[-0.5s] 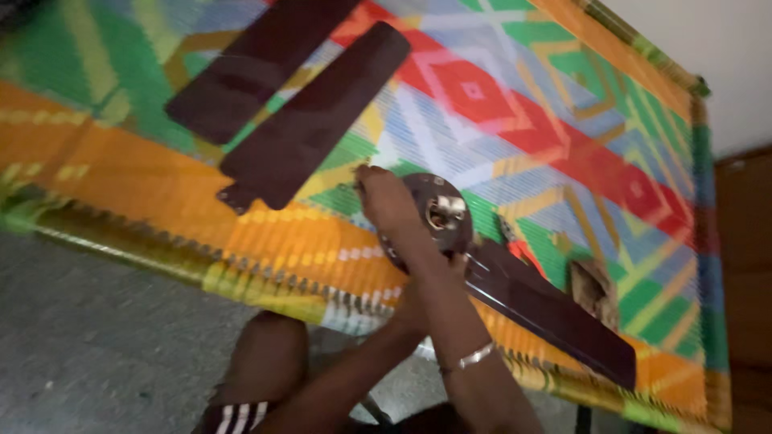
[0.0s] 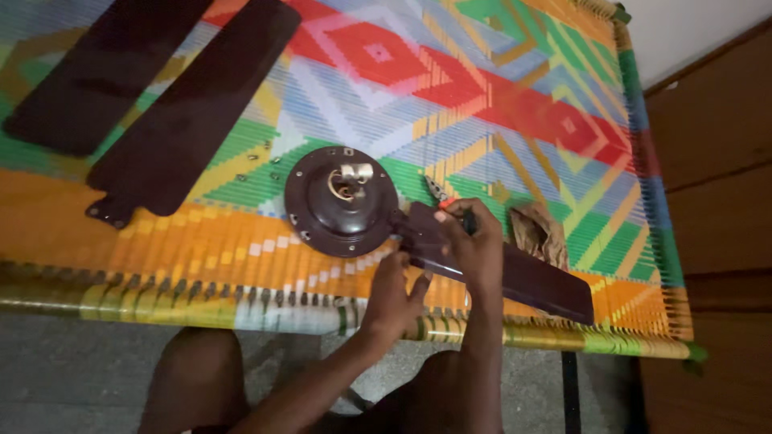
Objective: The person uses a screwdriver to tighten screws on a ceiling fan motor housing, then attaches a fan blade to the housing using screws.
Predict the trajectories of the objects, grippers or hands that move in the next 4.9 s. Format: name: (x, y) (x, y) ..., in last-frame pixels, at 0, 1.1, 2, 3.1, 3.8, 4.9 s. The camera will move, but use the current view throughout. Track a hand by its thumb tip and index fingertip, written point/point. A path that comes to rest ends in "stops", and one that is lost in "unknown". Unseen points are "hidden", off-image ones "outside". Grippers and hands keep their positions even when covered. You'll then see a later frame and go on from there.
red-handled pliers: (444, 199) (444, 199) (456, 196) (465, 158) stops
dark-handled screwdriver: (469, 222) (441, 215) hidden (428, 215) (439, 204) (439, 193)
left hand: (424, 271)/(408, 258) (420, 248)/(428, 274) (418, 247)/(432, 270) (419, 248)/(431, 270) (418, 245)/(431, 265) (419, 245)/(430, 264)
right hand: (438, 215)/(446, 214) (422, 217)/(419, 210) (460, 212)/(459, 204) (412, 217)/(407, 211) (423, 207)/(422, 194) (443, 198)/(446, 183)

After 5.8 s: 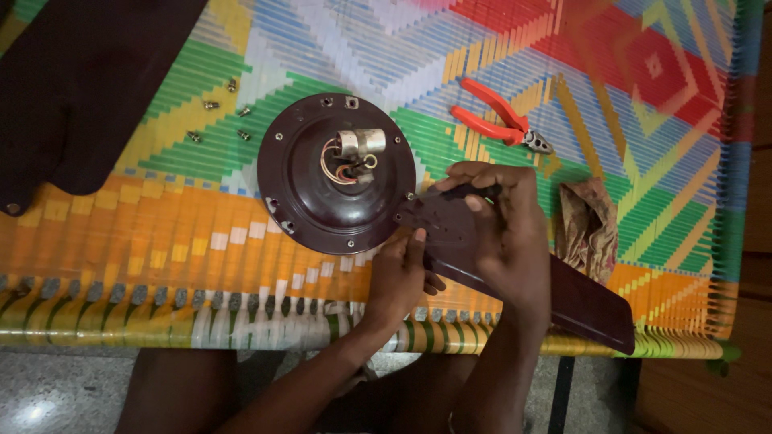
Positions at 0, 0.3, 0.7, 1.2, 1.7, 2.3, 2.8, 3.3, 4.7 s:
dark-handled screwdriver: (463, 190) (463, 195) (466, 197) (466, 199) (467, 196) (459, 194) (453, 190) (449, 198) (462, 197)
right hand: (467, 197)/(478, 184) (448, 193)/(457, 179) (467, 199)/(474, 185) (466, 202)/(478, 184) (469, 197)/(480, 192) (461, 187)/(473, 158) (459, 193)/(480, 139) (460, 203)/(445, 161) (450, 179)/(467, 139)

